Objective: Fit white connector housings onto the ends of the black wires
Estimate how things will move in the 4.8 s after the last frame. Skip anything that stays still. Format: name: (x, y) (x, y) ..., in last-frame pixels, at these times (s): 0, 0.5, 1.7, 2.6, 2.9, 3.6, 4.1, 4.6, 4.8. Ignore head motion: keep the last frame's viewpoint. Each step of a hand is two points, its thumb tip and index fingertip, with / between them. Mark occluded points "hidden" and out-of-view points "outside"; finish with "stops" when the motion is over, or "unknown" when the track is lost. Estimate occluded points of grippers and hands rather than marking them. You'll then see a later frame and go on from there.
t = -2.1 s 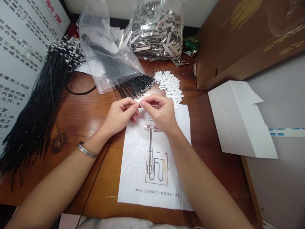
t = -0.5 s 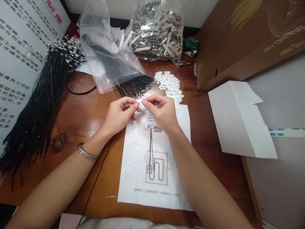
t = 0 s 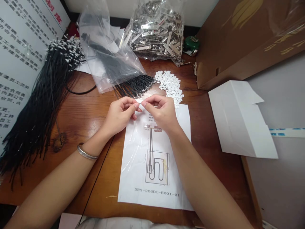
thin black wire: (108, 150) (108, 150) (108, 150) (111, 148) (111, 148) (111, 148) (113, 145) (121, 130) (69, 134)
small white connector housing: (141, 103) (141, 104) (141, 106) (138, 100) (138, 100) (138, 102) (148, 92) (163, 85) hidden
left hand: (143, 104)/(138, 106) (143, 106)/(139, 109) (145, 108)/(139, 110) (142, 102)/(138, 103) (143, 102)/(138, 104) (145, 103)/(137, 105) (145, 104)/(142, 108) (140, 112)/(141, 114) (94, 86)/(100, 92)
right hand: (141, 103)/(142, 106) (141, 105)/(143, 108) (140, 106)/(142, 109) (140, 102)/(136, 102) (139, 101)/(136, 101) (140, 102)/(137, 104) (150, 94)/(146, 96) (164, 86)/(163, 85) (157, 89)/(158, 83)

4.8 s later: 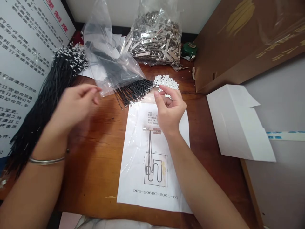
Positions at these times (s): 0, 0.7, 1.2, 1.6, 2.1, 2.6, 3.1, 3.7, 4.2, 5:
thin black wire: hidden hidden hidden hidden hidden hidden hidden (125, 97) (125, 97) (123, 86)
left hand: (96, 90)/(102, 96) (107, 93)/(105, 95) (117, 99)/(115, 101) (113, 101)/(110, 103) (121, 97)/(118, 107) (131, 101)/(130, 109) (132, 106)/(133, 104) (134, 109)/(136, 98) (131, 107)/(133, 97) (137, 103)/(122, 75)
right hand: (156, 93)/(156, 88) (158, 95)/(155, 91) (158, 95)/(155, 92) (156, 96)/(153, 93) (136, 107)/(133, 102) (131, 111)/(128, 106) (139, 104)/(138, 97) (140, 107)/(136, 97) (139, 114)/(133, 113) (163, 86)/(157, 87)

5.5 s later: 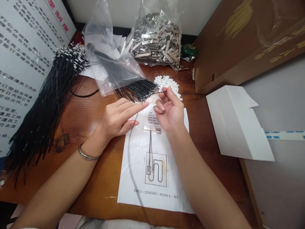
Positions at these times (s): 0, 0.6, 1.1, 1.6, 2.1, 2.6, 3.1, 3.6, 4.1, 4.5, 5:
thin black wire: (129, 146) (123, 126) (113, 147) (115, 151) (119, 154) (112, 150) (109, 149) (108, 149) (109, 148) (112, 151) (107, 151)
small white connector housing: hidden hidden hidden hidden hidden hidden hidden (166, 99) (165, 96) (144, 98) (138, 100)
left hand: (139, 123)/(150, 104) (142, 110)/(142, 101) (146, 111)/(139, 115) (146, 109)/(140, 114) (145, 109)/(141, 117) (142, 104)/(141, 104) (140, 107)/(140, 106) (140, 108)/(140, 106) (141, 108)/(139, 106) (141, 104)/(137, 106) (143, 105)/(138, 106)
right hand: (167, 84)/(163, 90) (162, 86)/(157, 90) (138, 101)/(140, 106) (141, 103)/(139, 103) (138, 105)/(140, 106) (169, 97)/(167, 94) (162, 101)/(162, 95) (165, 101)/(165, 102) (165, 97)/(166, 102) (147, 96)/(148, 97) (138, 101)/(137, 100)

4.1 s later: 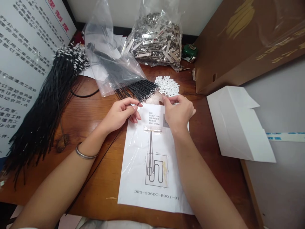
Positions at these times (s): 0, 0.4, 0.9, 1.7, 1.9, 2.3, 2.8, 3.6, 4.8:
small white connector housing: (165, 97) (144, 98) (138, 101) stops
right hand: (165, 97)/(166, 103) (147, 97)/(148, 98) (138, 102)/(137, 101) (139, 103)/(141, 102) (139, 103)/(140, 102) (138, 104)/(140, 102) (139, 104)/(140, 103) stops

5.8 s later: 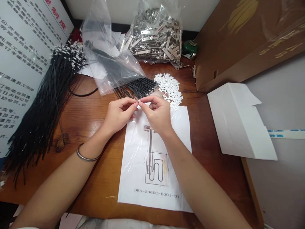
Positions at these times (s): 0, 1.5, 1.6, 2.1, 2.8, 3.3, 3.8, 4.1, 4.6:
small white connector housing: (139, 101) (141, 104) (141, 104) (141, 107) (141, 116) (140, 118) (140, 111) (140, 112) (140, 114)
left hand: (140, 104)/(140, 107) (143, 106)/(141, 108) (143, 107)/(142, 108) (143, 108)/(142, 110) (143, 118)/(139, 121) (141, 120)/(137, 123) (144, 113)/(137, 115) (144, 114)/(137, 117) (145, 116)/(137, 119)
right hand: (139, 103)/(139, 102) (140, 103)/(143, 105) (141, 104)/(143, 107) (142, 106)/(144, 108) (141, 115)/(144, 118) (138, 118)/(144, 120) (140, 109)/(144, 111) (140, 110)/(145, 112) (140, 113)/(145, 114)

